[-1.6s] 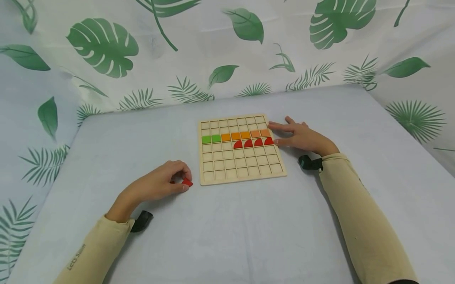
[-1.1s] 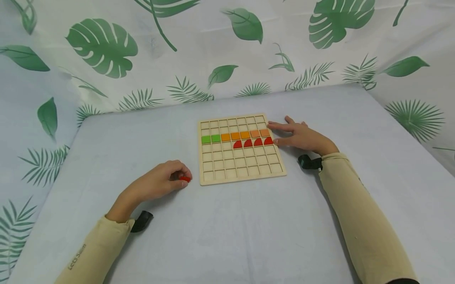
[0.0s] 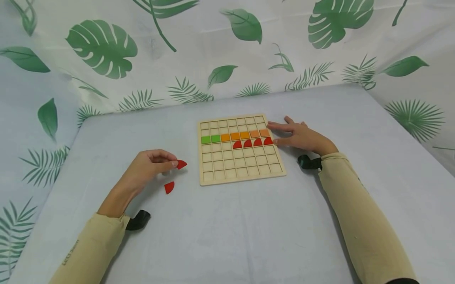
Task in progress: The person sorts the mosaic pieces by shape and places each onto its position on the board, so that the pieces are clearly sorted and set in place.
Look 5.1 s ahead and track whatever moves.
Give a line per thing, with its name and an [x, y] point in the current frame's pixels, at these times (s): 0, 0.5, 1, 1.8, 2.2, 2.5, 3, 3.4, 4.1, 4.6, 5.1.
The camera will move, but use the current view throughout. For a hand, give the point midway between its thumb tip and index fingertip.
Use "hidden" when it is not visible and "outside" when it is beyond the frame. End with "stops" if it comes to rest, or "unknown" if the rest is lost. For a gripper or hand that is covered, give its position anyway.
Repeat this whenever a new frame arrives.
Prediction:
red quarter-circle mosaic piece: [181, 164] [184, 158] [192, 149] [206, 133] [211, 125] [216, 124] [220, 127] [224, 132] [226, 139] [227, 143] [227, 145]
left hand: [185, 163] [187, 159] [196, 149] [210, 136] [215, 128] [220, 126] [224, 129] [228, 134] [231, 139] [232, 144] [232, 145]

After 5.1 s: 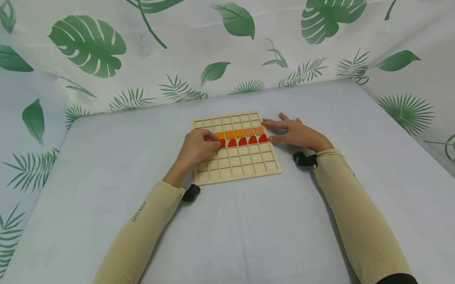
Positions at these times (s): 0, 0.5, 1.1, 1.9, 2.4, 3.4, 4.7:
left hand: [227, 143] [228, 143] [228, 143] [219, 121] [210, 121] [187, 158] [172, 187]

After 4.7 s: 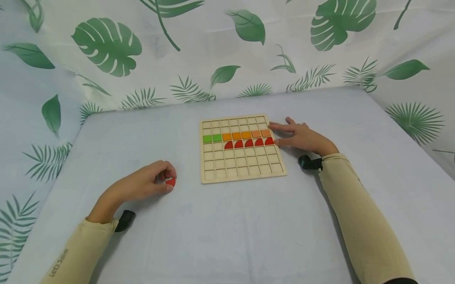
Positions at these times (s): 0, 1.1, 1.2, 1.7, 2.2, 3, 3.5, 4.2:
red quarter-circle mosaic piece: [171, 182] [169, 174] [169, 174] [167, 177] [171, 162] [190, 140] [198, 131] [210, 120]
left hand: [180, 184] [177, 174] [176, 173] [174, 177] [175, 162] [193, 143] [201, 134] [215, 120]

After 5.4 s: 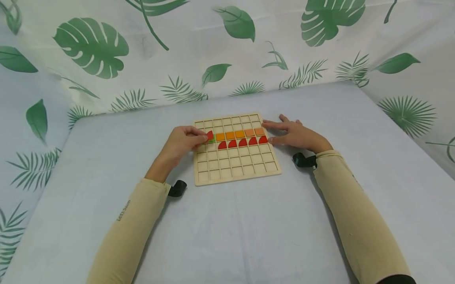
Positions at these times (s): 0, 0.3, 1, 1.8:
red quarter-circle mosaic piece: [210, 136] [210, 140] [212, 145] [213, 146]
left hand: [215, 137] [215, 140] [216, 146] [217, 148]

